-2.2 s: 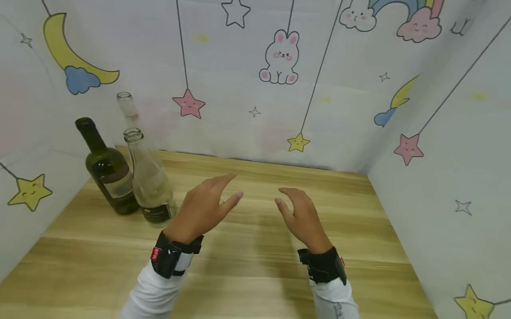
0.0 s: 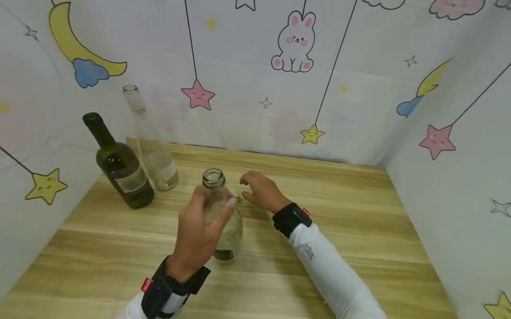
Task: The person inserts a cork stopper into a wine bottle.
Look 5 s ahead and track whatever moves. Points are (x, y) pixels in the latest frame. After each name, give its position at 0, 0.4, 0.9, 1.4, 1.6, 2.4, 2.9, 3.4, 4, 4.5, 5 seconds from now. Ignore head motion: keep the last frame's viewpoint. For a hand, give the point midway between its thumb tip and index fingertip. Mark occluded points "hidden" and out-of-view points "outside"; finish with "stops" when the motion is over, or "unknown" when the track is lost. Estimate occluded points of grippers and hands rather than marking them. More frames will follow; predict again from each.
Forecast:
clear wine bottle with black label: (224, 223) (251, 239) (267, 247) (266, 252) (266, 252) (266, 252) (266, 252) (266, 252) (274, 254) stops
cork stopper: (237, 198) (237, 198) (237, 198) (237, 198) (235, 196) (273, 175) (292, 220) stops
left hand: (225, 195) (257, 215) (276, 226) (231, 207) (217, 203) (215, 202) (225, 216) (241, 219) (283, 237) (285, 246) (286, 247)
right hand: (238, 189) (232, 190) (236, 188) (230, 191) (229, 192) (267, 174) (291, 212) (286, 223) (272, 207) (278, 228) (279, 228)

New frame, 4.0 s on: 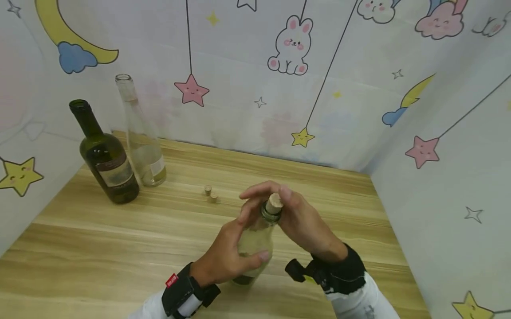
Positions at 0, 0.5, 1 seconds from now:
left hand: (265, 224) (266, 235) (267, 236)
right hand: (256, 190) (260, 211) (261, 211)

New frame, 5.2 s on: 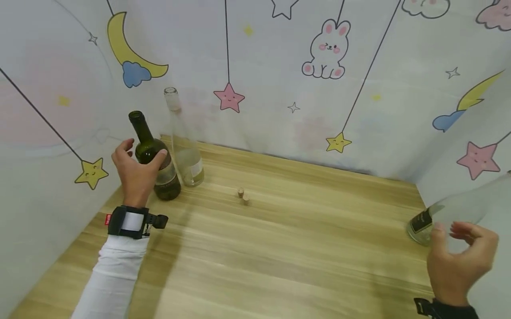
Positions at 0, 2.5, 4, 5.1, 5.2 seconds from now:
dark green wine bottle: (155, 161) (277, 238) (285, 252) stops
left hand: (147, 145) (284, 230) (283, 235) (237, 220) (237, 220)

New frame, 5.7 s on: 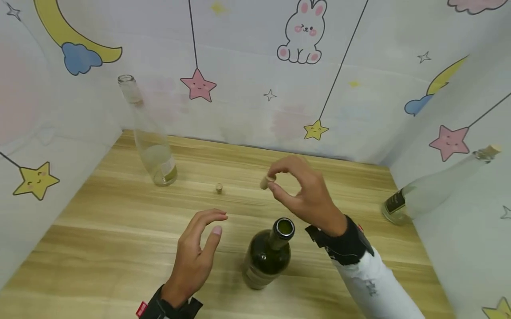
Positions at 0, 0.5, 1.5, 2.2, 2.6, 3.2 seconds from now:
cork stopper: (265, 183) (290, 203) (286, 217) (285, 220) stops
left hand: (220, 219) (224, 215) (250, 223) (279, 245) stops
right hand: (262, 180) (293, 202) (284, 205) (271, 221) stops

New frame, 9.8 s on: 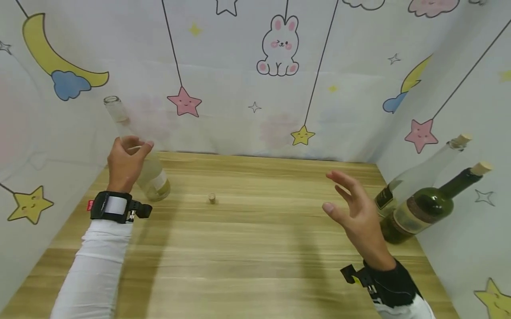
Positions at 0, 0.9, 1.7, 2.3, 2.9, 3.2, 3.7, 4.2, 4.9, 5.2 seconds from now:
clear wine bottle with white label: (144, 158) hidden (262, 253) (274, 266) stops
cork stopper: (212, 198) (212, 198) (212, 198) (212, 198) (212, 198) (212, 198) (216, 201) (224, 197) (284, 201) (310, 193)
right hand: (322, 187) (323, 209) (317, 216) (310, 216) (250, 209) (230, 203) (210, 200) (220, 199) (282, 203) (311, 202)

